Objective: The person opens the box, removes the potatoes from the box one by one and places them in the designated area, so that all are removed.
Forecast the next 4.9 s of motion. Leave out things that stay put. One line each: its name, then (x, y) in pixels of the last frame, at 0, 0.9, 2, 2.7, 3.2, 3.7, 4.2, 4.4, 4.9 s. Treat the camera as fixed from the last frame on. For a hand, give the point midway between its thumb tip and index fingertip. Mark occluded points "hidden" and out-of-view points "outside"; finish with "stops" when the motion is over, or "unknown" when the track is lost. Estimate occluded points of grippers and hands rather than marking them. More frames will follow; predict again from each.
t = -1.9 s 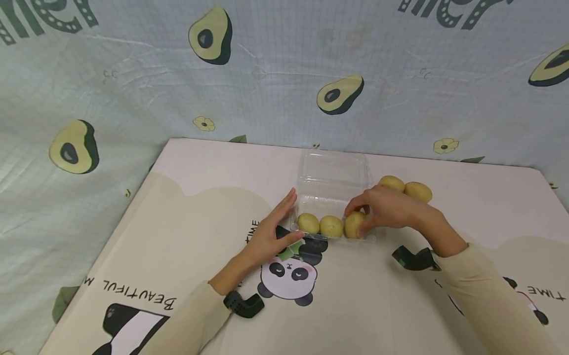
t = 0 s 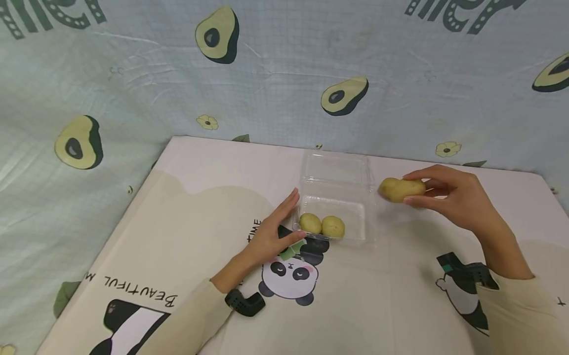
yellow potato: (408, 190) (450, 190) (461, 201) (450, 207) stops
right hand: (405, 192) (448, 187) (459, 196) (448, 200) stops

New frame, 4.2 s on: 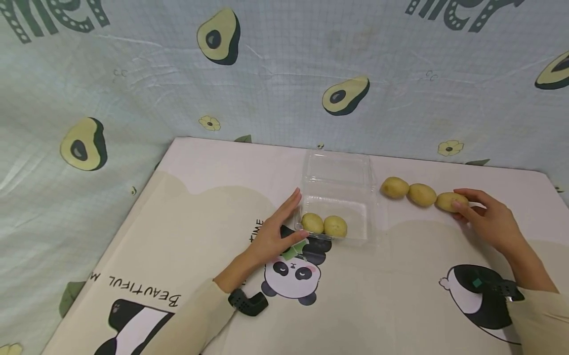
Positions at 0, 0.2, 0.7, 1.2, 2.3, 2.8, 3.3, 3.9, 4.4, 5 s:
right hand: (450, 196) (450, 197) (452, 198) (461, 190) (397, 188) (351, 207) (331, 217) (328, 222) stops

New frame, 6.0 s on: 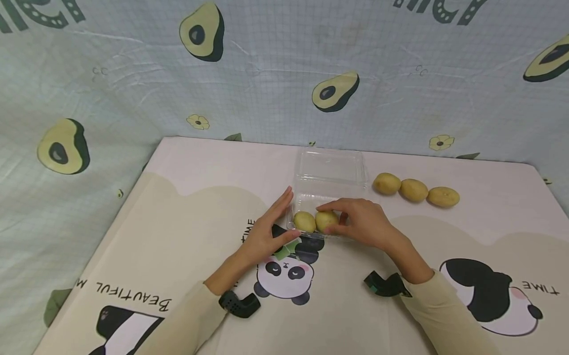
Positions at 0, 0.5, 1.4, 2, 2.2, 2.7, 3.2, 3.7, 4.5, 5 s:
yellow potato: (326, 221) (327, 220) (330, 215) (342, 204) (349, 202) (366, 198) (381, 197) (390, 200) (389, 207) (389, 209)
right hand: (318, 221) (319, 221) (322, 215) (334, 206) (341, 203) (359, 200) (374, 199) (384, 201) (382, 208) (381, 208)

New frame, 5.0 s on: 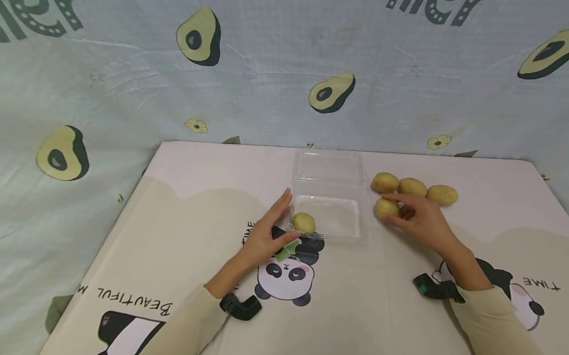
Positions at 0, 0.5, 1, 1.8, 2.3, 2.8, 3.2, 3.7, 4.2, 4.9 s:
right hand: (379, 209) (380, 208) (380, 209) (382, 209) (386, 207) (390, 199) (366, 197) (335, 200) (310, 207) (295, 216)

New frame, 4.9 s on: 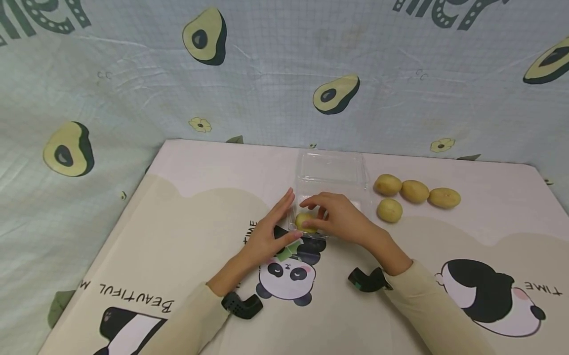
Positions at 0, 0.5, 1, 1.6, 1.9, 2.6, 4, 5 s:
yellow potato: (306, 222) (306, 221) (310, 219) (309, 219) (309, 217) (327, 205) (397, 195) (421, 208)
right hand: (298, 216) (298, 221) (301, 218) (299, 219) (300, 216) (318, 206) (392, 197) (417, 209)

